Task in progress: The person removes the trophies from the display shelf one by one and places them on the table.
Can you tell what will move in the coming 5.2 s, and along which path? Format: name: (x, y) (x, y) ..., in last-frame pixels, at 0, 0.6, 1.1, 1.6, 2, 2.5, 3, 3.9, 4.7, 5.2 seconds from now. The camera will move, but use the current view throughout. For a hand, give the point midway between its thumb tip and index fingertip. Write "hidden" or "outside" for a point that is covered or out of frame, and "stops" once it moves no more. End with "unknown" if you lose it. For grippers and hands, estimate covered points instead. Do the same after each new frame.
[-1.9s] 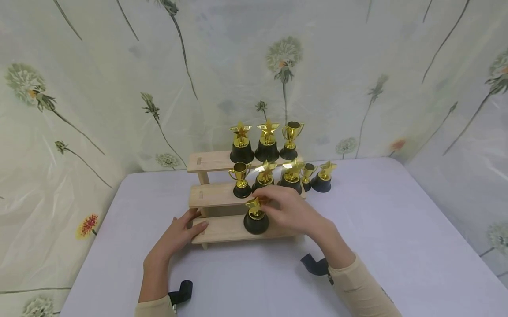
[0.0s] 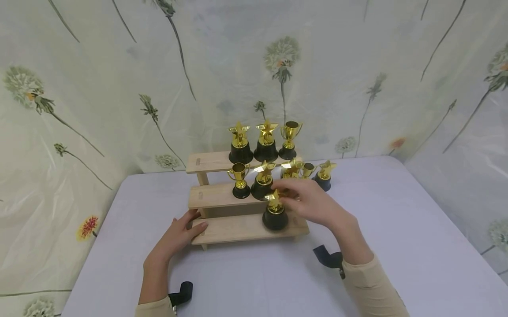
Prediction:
gold star trophy: (275, 211) (284, 210) (293, 208) (299, 208) (302, 206) (312, 203) (319, 199) (331, 196) (336, 194) (341, 190)
right hand: (284, 194) (294, 192) (303, 189) (310, 188) (313, 187) (324, 183) (332, 179) (343, 175) (347, 174) (351, 174)

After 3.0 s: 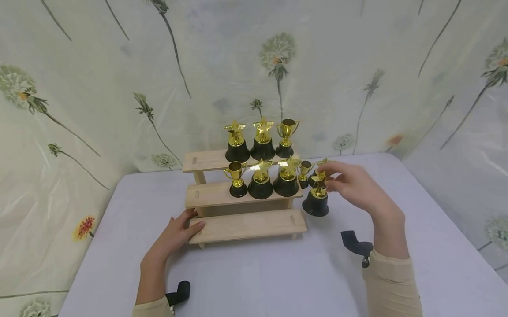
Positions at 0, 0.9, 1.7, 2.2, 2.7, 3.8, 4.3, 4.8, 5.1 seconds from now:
gold star trophy: (317, 197) (329, 193) (333, 191) (338, 187) (340, 185) (342, 179) stops
right hand: (329, 177) (340, 173) (345, 171) (349, 172) (351, 169) (353, 166) (356, 162) stops

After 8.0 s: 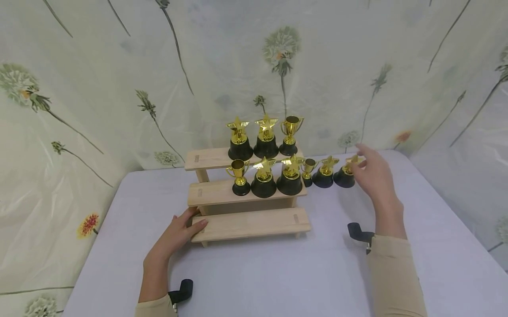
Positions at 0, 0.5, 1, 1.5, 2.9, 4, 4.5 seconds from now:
right hand: (360, 152) (357, 147) (340, 147) (328, 150) (303, 162) stops

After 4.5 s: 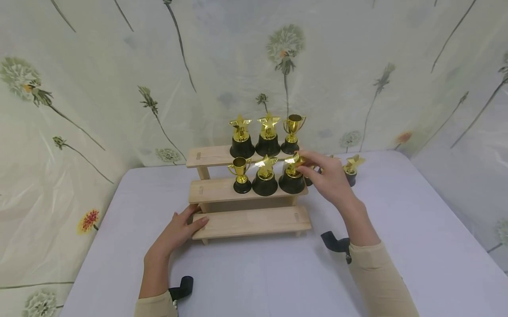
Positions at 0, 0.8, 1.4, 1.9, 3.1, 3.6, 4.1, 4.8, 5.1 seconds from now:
gold star trophy: (293, 175) (299, 175) (308, 173) (315, 173) (320, 180) (316, 187) (313, 190) stops
right hand: (305, 162) (311, 161) (322, 158) (329, 158) (334, 168) (329, 175) (326, 179) stops

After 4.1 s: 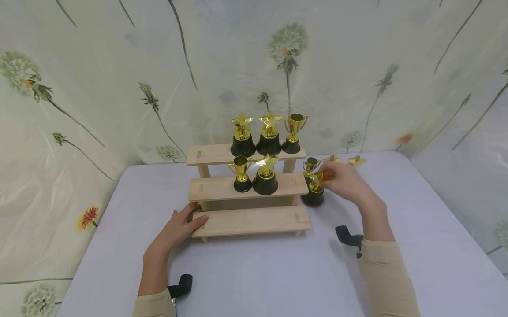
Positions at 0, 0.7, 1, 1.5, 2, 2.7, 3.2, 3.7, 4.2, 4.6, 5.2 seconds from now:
right hand: (327, 179) (325, 179) (325, 179) (323, 177) (325, 169) (315, 162) (309, 162) (299, 163) (291, 162) (287, 163) (282, 165)

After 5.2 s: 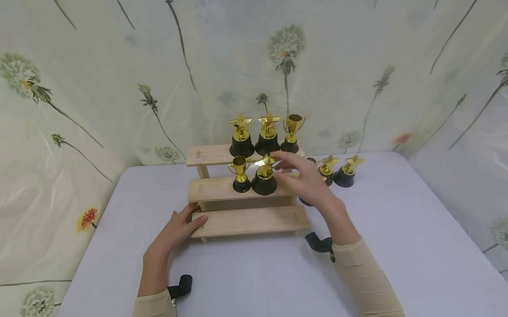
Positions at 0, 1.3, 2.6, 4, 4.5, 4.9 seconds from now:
gold star trophy: (264, 176) (265, 180) (274, 180) (297, 173) (304, 170) (314, 167)
right hand: (281, 165) (278, 168) (285, 165) (309, 157) (318, 152) (328, 150)

